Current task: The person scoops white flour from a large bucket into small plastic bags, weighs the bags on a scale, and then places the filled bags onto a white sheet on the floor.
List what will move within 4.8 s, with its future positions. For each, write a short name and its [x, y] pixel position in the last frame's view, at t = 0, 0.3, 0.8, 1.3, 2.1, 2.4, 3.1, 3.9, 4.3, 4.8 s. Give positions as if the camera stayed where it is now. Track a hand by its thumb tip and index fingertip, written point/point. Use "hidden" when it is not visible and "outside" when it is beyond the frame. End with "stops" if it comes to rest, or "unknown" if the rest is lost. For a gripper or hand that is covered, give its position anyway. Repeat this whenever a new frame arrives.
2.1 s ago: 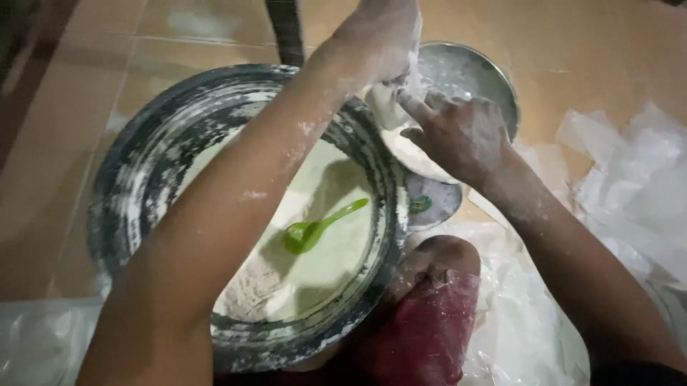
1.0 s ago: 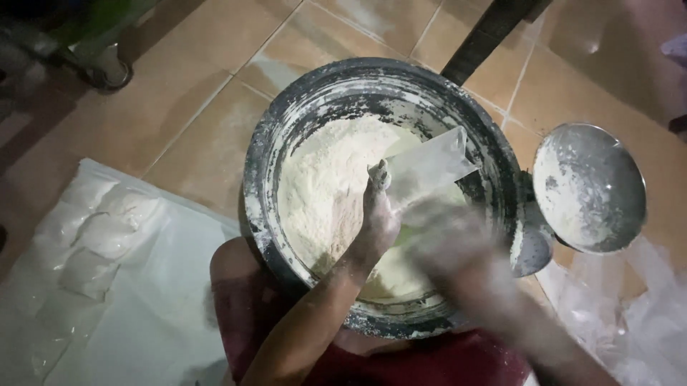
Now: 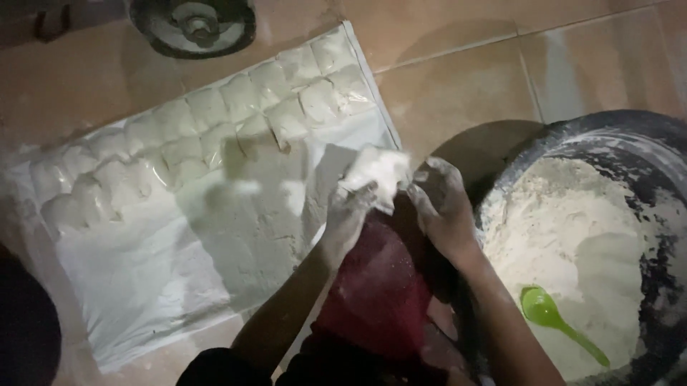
green plastic scoop: [556, 322] [556, 322] [556, 322] [556, 322] [556, 322] [556, 322] [556, 322] [556, 322] [556, 322] [518, 309]
small clear plastic flour bag: [376, 174] [371, 130] [441, 144] stops
small clear plastic flour bag: hidden hidden hidden hidden outside outside outside [588, 279] [580, 276] [581, 259]
left hand: [377, 183]/[373, 177] [363, 154]/[361, 145] [373, 163]/[380, 154] outside outside outside outside [593, 281]/[588, 266] [571, 275]/[579, 268] [583, 248]/[584, 241]
right hand: [411, 187]/[428, 165] [466, 251]/[481, 217] [527, 333]/[536, 321] outside outside outside outside [587, 301]/[583, 307] [583, 289]/[591, 297] [558, 330]/[571, 320]

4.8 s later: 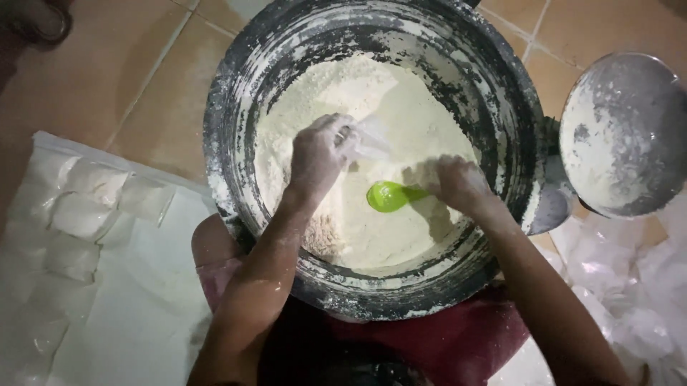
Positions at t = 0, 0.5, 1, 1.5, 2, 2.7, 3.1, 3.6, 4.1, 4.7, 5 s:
green plastic scoop: [401, 194] [406, 191] [421, 193] [442, 196] [405, 179] [489, 166] [394, 207] [435, 203] [398, 167] [443, 185] [391, 203]
small clear plastic flour bag: [365, 142] [355, 119] [356, 121] [376, 154] [381, 175] [392, 156] [393, 152] [377, 160] [380, 172] [383, 163] [379, 168]
left hand: [357, 134]/[354, 127] [335, 120]/[327, 111] [340, 126]/[334, 119] [380, 160]/[379, 145] [384, 172]/[378, 178] [388, 159]/[389, 155] [389, 147]/[385, 152] [370, 160]/[375, 154] [371, 166]/[370, 170] [371, 155]/[366, 161] [372, 159]/[371, 165]
right hand: [429, 185]/[432, 167] [443, 204]/[445, 199] [358, 192]/[361, 187] [455, 219]/[458, 203] [430, 190]/[429, 194] [514, 177]/[512, 164] [412, 217]/[414, 213] [454, 219]/[455, 211] [414, 177]/[422, 183] [447, 176]/[473, 192] [402, 198]/[395, 180]

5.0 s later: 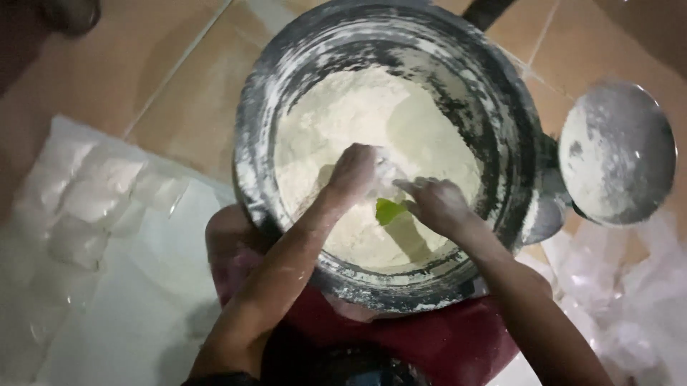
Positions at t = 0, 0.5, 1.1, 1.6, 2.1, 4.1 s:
green plastic scoop: [395, 209] [400, 198] [400, 198] [400, 198] [410, 198] outside
small clear plastic flour bag: [386, 174] [437, 162] [669, 153] [646, 153] [657, 150] outside
left hand: [384, 161]/[382, 168] [460, 143]/[452, 147] outside outside [411, 129]/[408, 117] outside
right hand: [410, 202]/[403, 185] [508, 178]/[503, 174] outside outside [456, 202]/[467, 197] outside

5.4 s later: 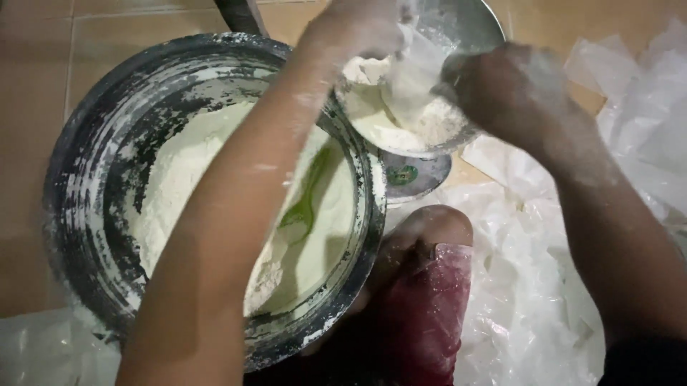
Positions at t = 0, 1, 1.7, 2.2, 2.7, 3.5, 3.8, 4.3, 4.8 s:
small clear plastic flour bag: [413, 73] [231, 201] outside outside hidden hidden hidden hidden outside
small clear plastic flour bag: hidden hidden hidden hidden hidden [576, 306] [586, 306] [575, 299] [373, 295]
left hand: [385, 42]/[401, 39] [190, 267]/[184, 238] outside outside outside [577, 305]/[595, 297] [559, 311]/[568, 288] [539, 263]/[539, 231] [329, 322]/[334, 293]
right hand: [443, 87]/[461, 87] outside outside outside outside [571, 311]/[584, 305] [606, 323]/[612, 323] [638, 319]/[623, 315] [404, 257]/[402, 253]

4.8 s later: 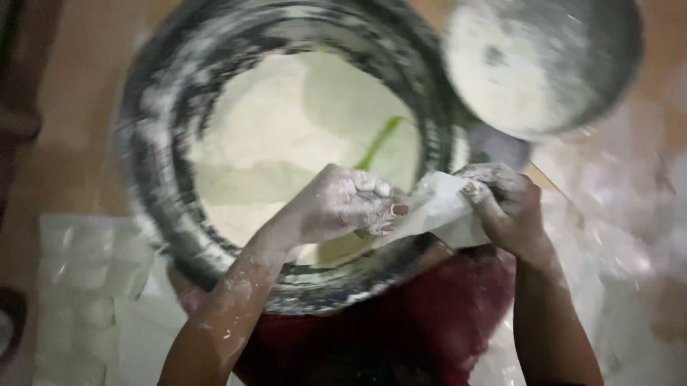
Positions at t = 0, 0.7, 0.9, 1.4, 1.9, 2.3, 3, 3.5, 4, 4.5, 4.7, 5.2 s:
green plastic scoop: [372, 150] [372, 150] [372, 150] [372, 150] [372, 150] [372, 150] [357, 188] [379, 115] [367, 149] [329, 168] [303, 179] hidden
small clear plastic flour bag: [432, 209] [219, 227] [246, 208] [256, 206] [294, 200] [277, 207] [232, 177] [232, 191] [281, 170] [291, 182] [297, 186] [285, 191]
left hand: [400, 210]/[397, 197] [229, 237]/[225, 228] [246, 227]/[243, 219] [259, 213]/[238, 197] [288, 213]/[278, 191] [261, 209]/[255, 210] [220, 177]/[217, 172] [217, 194]/[215, 180] [270, 172]/[272, 164] [286, 171]/[289, 170] [287, 178]/[285, 190] [267, 184]/[278, 198]
right hand: [465, 184]/[459, 183] [257, 212]/[269, 218] [281, 203]/[300, 203] [288, 209]/[304, 213] [306, 194]/[312, 213] [310, 222]/[327, 219] [371, 174]/[361, 163] [398, 122]/[401, 127] [388, 152]/[387, 148] [345, 177]/[351, 174] [321, 177]/[336, 191] [298, 171]/[302, 185]

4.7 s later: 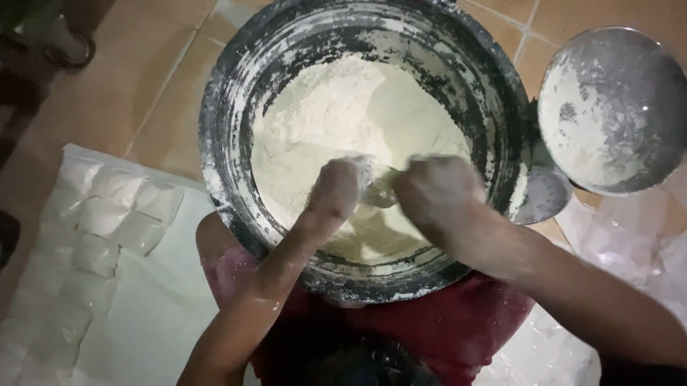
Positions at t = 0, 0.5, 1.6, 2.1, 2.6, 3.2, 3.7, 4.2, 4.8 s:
green plastic scoop: [391, 180] hidden [434, 216] [365, 192] [374, 198] [382, 203] [402, 199] stops
small clear plastic flour bag: [375, 184] [360, 186] [366, 204] [353, 202] [352, 195] [352, 186] [404, 184] outside [673, 142]
left hand: [368, 174]/[362, 184] [346, 174]/[351, 190] [356, 196]/[364, 186] [354, 198]/[353, 205] [356, 189]/[354, 196] [343, 179]/[343, 185] [382, 176]/[382, 167] outside [672, 105]/outside
right hand: [414, 183]/[423, 201] [395, 172]/[395, 186] [455, 228]/[450, 214] [384, 201]/[392, 211] [378, 178]/[380, 191] [396, 193]/[378, 179] [429, 191]/[431, 193] outside outside

